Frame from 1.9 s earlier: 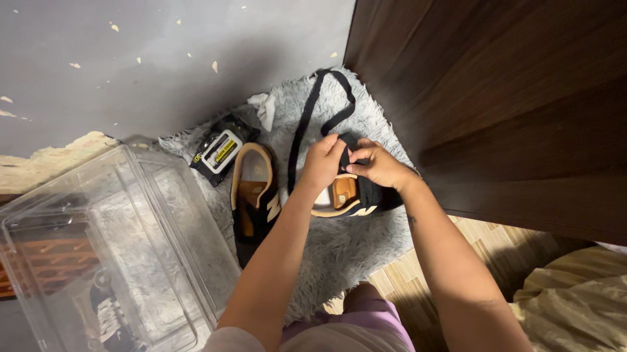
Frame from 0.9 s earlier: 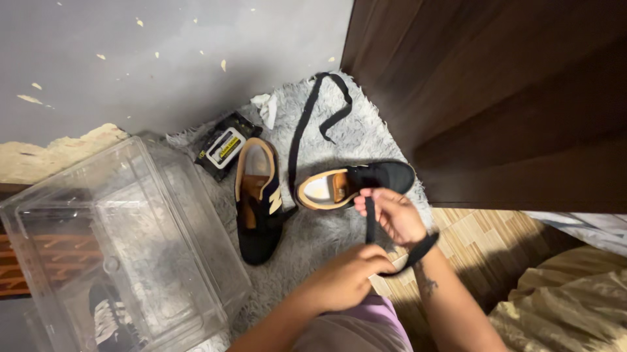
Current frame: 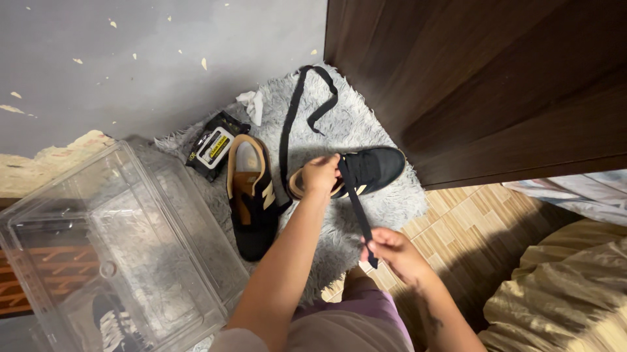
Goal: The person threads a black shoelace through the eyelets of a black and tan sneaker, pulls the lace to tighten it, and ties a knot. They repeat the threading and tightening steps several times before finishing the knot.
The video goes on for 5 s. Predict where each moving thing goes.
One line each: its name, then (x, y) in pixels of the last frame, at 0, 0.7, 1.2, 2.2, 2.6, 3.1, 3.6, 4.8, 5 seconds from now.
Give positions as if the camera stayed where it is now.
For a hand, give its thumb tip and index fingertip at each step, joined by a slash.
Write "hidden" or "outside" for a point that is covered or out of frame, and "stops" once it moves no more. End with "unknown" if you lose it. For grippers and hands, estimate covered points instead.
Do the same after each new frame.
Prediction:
flat black shoelace: (358, 209) (363, 213) (363, 197) (379, 193) (377, 189) (385, 190) (374, 183) (376, 170) (378, 171)
left hand: (337, 156)/(338, 162) (360, 181)/(367, 188) (369, 144)/(373, 153) (345, 185)/(347, 182) (344, 184)/(348, 181) (342, 185)/(347, 181) (342, 186)/(346, 179) (335, 180)/(336, 180) (333, 181)/(334, 182)
right hand: (369, 245)/(362, 242) (368, 245)/(360, 246) (357, 261)/(355, 253) (362, 207)/(362, 202) (357, 198)/(357, 193) (353, 192)/(359, 188) (357, 207)/(357, 200) (336, 191)/(340, 181) (337, 190)/(340, 183)

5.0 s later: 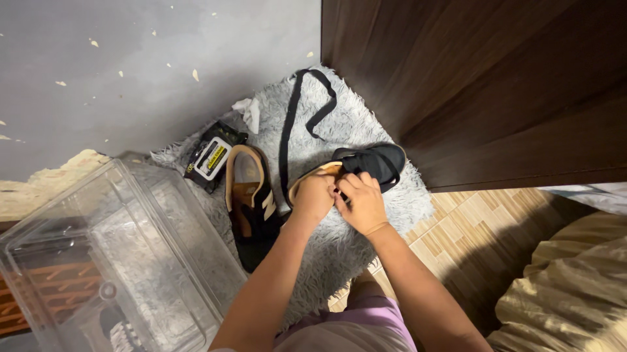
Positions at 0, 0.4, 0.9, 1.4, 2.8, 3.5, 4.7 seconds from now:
black and tan sneaker: (353, 169) (350, 171) (347, 171) (349, 172) (344, 178) (345, 181) (340, 200)
flat black shoelace: (376, 174) (318, 175) (335, 187) (355, 176) (294, 188) (347, 179) (328, 184)
left hand: (332, 186)/(332, 187) (285, 164)/(291, 160) (255, 150)/(261, 142) (344, 186)/(339, 183) (231, 181)/(248, 181) (347, 200)/(344, 195) (324, 200)/(321, 168)
right hand: (336, 196)/(338, 189) (335, 196)/(339, 189) (335, 203)/(339, 189) (363, 177)/(368, 167) (337, 204)/(347, 181) (343, 157)/(335, 148) (338, 185)/(330, 168)

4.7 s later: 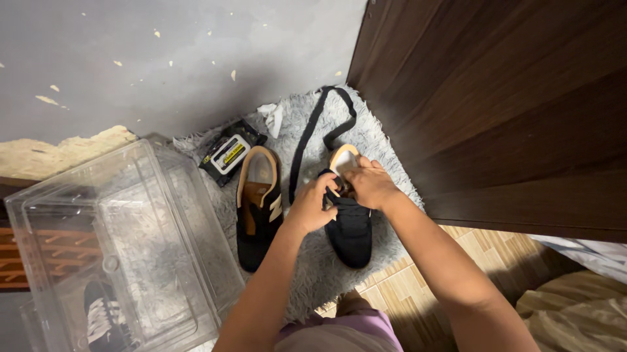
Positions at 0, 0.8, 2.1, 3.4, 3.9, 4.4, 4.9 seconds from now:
flat black shoelace: (338, 194) (336, 182) (345, 182) (352, 183) (351, 182) (351, 186) (361, 180)
left hand: (333, 208)/(335, 177) (332, 196)/(329, 170) (328, 198)/(329, 191) (347, 201)/(347, 198) (350, 243)/(330, 199) (341, 183)/(338, 162) (361, 153)/(372, 145)
right hand: (347, 196)/(342, 178) (359, 194)/(358, 196) (375, 197)/(377, 190) (378, 202)/(377, 198) (371, 197)/(368, 198) (396, 185)/(390, 188) (378, 181)/(375, 179)

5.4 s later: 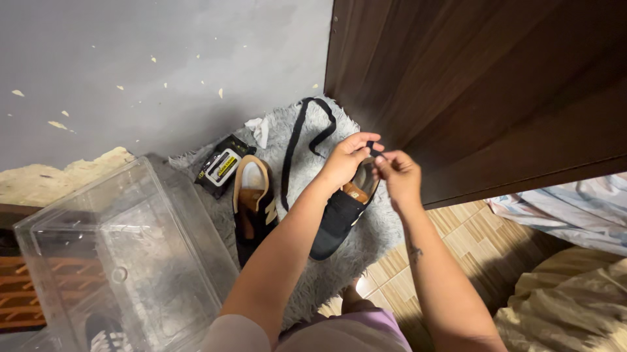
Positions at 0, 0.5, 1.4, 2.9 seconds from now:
black and tan sneaker: (341, 210) (341, 214) (344, 212) (314, 200)
black and tan sneaker: (254, 209) (254, 209) (254, 209) (298, 209)
flat black shoelace: (374, 153) (361, 174) (340, 212) (333, 189)
left hand: (369, 150)/(380, 138) (357, 186)/(355, 188) (316, 219)/(312, 211) (302, 218)/(292, 211)
right hand: (376, 160)/(377, 160) (364, 170)/(364, 166) (345, 195)/(352, 187) (342, 172)/(339, 164)

